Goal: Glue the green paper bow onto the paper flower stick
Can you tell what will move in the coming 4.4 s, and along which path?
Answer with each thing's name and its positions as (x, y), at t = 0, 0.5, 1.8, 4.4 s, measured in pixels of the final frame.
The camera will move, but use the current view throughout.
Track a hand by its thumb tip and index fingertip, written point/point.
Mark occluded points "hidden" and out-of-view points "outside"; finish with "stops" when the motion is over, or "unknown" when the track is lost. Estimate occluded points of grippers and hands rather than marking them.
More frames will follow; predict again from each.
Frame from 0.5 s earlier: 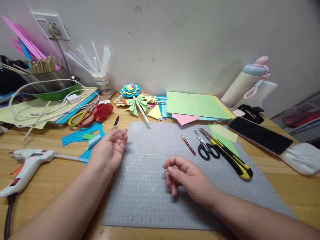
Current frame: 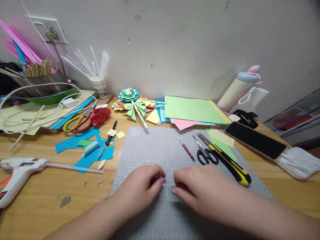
pale yellow paper rectangle: (222, 137) (222, 137) (222, 135) (140, 208)
left hand: (163, 181)/(166, 184) (161, 186)/(166, 186) (162, 184)/(166, 188) outside/(144, 227)
right hand: (173, 186)/(183, 191) (161, 136)/(161, 136) (215, 132)/(215, 128) (179, 218)/(163, 198)

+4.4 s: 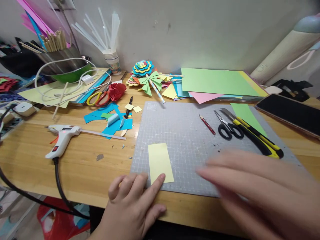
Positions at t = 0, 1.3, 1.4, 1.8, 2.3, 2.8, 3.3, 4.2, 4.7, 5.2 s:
pale yellow paper rectangle: (160, 163) (144, 163) (144, 164) (145, 164) (146, 163) (145, 164) (145, 164) (147, 166) stops
short red pencil: (207, 125) (207, 125) (207, 125) (207, 125) (207, 125) (207, 125) (207, 125) (193, 123) (141, 135) (145, 141)
left hand: (160, 201)/(163, 179) (130, 197)/(135, 183) (130, 198)/(135, 184) (132, 199)/(134, 186) (132, 198)/(135, 184) (133, 189)/(136, 181) (138, 172)/(141, 155) (138, 174)/(141, 154) (139, 173)/(140, 155) (146, 191)/(146, 177)
right hand: (198, 173)/(181, 158) (151, 197)/(142, 173) (152, 198)/(141, 176) (154, 197)/(140, 178) (156, 199)/(140, 178) (156, 195)/(141, 174) (155, 173)/(144, 156) (190, 122)/(186, 121) (137, 132)/(138, 137) (136, 141)/(134, 148)

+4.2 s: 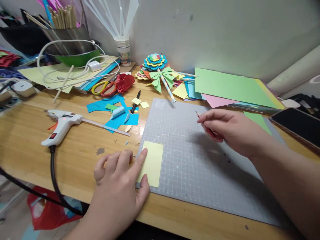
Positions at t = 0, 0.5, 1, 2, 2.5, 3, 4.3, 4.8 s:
pale yellow paper rectangle: (150, 164) (150, 164) (150, 164) (150, 164) (150, 164) (150, 164) (149, 162) (213, 132)
short red pencil: (207, 126) (150, 133) (153, 139) (156, 156) (156, 157) (156, 157) (241, 119) (242, 123)
left hand: (140, 174)/(145, 153) (142, 173)/(145, 154) (149, 194)/(150, 179) (147, 192)/(149, 181) (147, 194)/(149, 183) (147, 193)/(149, 182) (150, 150)/(149, 145) (198, 132)/(196, 135)
right hand: (204, 125)/(199, 123) (147, 128)/(146, 134) (144, 138)/(140, 146) (152, 159)/(148, 161) (151, 160)/(148, 164) (152, 161)/(149, 163) (235, 128)/(228, 122) (232, 143)/(231, 127)

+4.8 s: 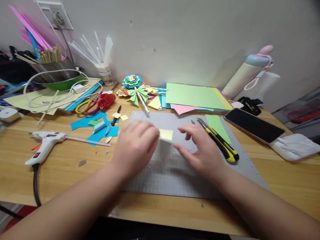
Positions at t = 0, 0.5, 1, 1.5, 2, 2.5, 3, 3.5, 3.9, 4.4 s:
pale yellow paper rectangle: (164, 135) (164, 147) stops
left hand: (154, 137)/(154, 139) (161, 153)/(159, 158) (155, 150)/(157, 153) (154, 151)/(159, 152) (154, 156)/(159, 156) (153, 159)/(159, 157) (154, 161)/(160, 157) (154, 162)/(161, 155) (158, 159)/(162, 155) (159, 156)/(162, 156)
right hand: (181, 142)/(179, 130) (170, 152)/(171, 157) (167, 144)/(171, 147) (167, 142)/(170, 145) (167, 142)/(170, 145) stops

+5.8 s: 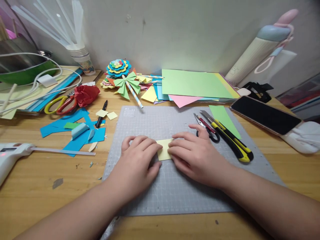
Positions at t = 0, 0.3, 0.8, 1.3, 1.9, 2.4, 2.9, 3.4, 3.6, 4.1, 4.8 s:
pale yellow paper rectangle: (165, 149) (164, 148) (168, 169) (170, 175) (165, 163) (171, 167) (172, 158) (170, 169) (172, 168) (169, 182) (169, 167)
left hand: (158, 159)/(164, 152) (159, 159)/(165, 150) (166, 157)/(159, 169) (167, 160)/(162, 170) (164, 159)/(162, 163) (165, 164)/(160, 172) (161, 156)/(157, 165) (168, 159)/(164, 164) (168, 160)/(163, 165) (169, 165)/(165, 174) (164, 161)/(160, 166)
right hand: (174, 154)/(171, 157) (173, 151)/(166, 150) (171, 159)/(171, 166) (172, 163)/(174, 168) (170, 163)/(173, 169) (173, 159)/(174, 166) (174, 157)/(178, 162) (173, 166)/(176, 175) (174, 164)/(180, 173) (170, 176)/(183, 182) (174, 164)/(173, 160)

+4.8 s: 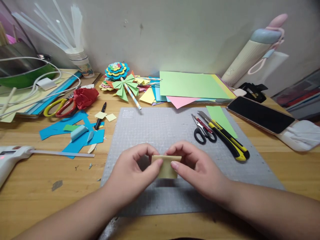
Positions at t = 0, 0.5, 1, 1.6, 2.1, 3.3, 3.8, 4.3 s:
pale yellow paper rectangle: (166, 167) (170, 180) (166, 168) (168, 195) (172, 170) (166, 152) (172, 160) (165, 177)
left hand: (161, 161)/(158, 166) (165, 174)/(165, 183) (155, 157)/(153, 168) (158, 177)/(159, 185) (155, 151)/(155, 157) (156, 147)/(153, 152) (168, 164)/(161, 161) (164, 161)/(163, 161)
right hand: (171, 163)/(170, 160) (174, 174)/(173, 180) (184, 150)/(183, 154) (168, 180)/(174, 189) (178, 156)/(185, 167) (170, 154)/(170, 156) (175, 154)/(185, 155) (168, 167)/(171, 166)

